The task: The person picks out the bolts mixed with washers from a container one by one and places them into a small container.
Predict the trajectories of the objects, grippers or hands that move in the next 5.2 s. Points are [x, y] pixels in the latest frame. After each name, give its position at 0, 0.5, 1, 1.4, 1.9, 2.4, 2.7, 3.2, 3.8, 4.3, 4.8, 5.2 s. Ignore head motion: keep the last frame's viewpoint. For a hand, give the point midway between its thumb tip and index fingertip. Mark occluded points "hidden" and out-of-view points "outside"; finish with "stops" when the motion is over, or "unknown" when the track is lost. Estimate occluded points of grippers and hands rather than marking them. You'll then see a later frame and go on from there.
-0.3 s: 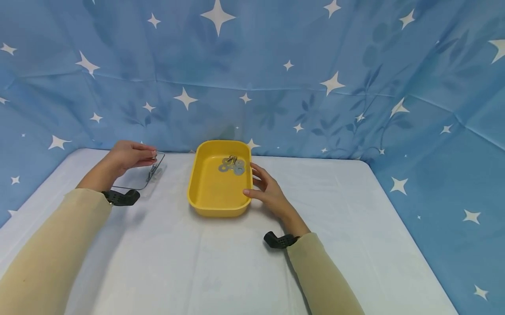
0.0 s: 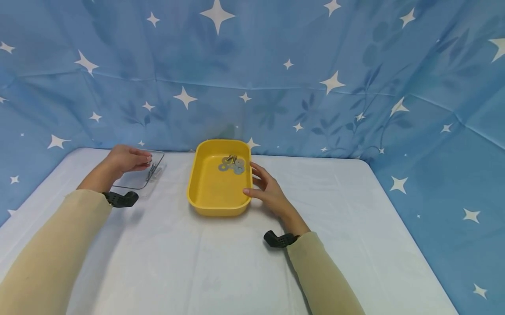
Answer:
small silver bolt: [151, 161] [150, 172] stops
left hand: [153, 158] [153, 168] [151, 171] [152, 171] [152, 170] [150, 160] [164, 150] [201, 149] [228, 152] [236, 155] [237, 158] [241, 156]

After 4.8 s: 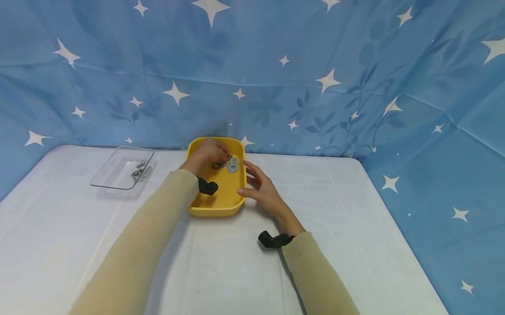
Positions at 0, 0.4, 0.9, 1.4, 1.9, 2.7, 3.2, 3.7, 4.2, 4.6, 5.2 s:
small silver bolt: hidden hidden [236, 161] [237, 162] [235, 162] [237, 159] [225, 157] [201, 153] [173, 149] [150, 147] [134, 162]
left hand: [230, 156] [234, 155] [241, 157] [240, 158] [240, 160] [243, 155] [230, 155] [205, 152] [177, 146] [154, 145] [136, 160]

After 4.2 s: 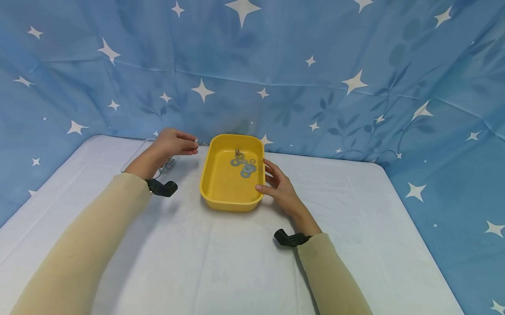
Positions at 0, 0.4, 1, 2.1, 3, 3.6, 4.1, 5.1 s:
small silver bolt: [197, 144] [176, 141] [160, 155] [162, 160] hidden hidden hidden hidden
small silver bolt: [238, 152] [238, 152] [238, 152] [238, 152] [238, 152] [238, 152] [238, 152] [254, 158]
left hand: [201, 141] [179, 139] [162, 153] [164, 157] [206, 137] [233, 143] [240, 147] [256, 153]

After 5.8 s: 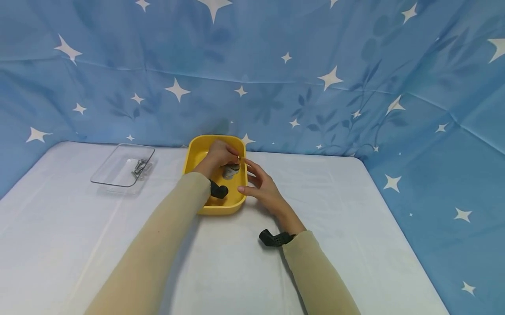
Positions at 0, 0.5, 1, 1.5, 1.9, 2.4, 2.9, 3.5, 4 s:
small silver bolt: [238, 159] [238, 160] [231, 155] [224, 151] [206, 146] [179, 146] [150, 149] [137, 160] hidden
left hand: [243, 158] [243, 159] [236, 154] [228, 150] [211, 146] [182, 147] [155, 149] [142, 160] unknown

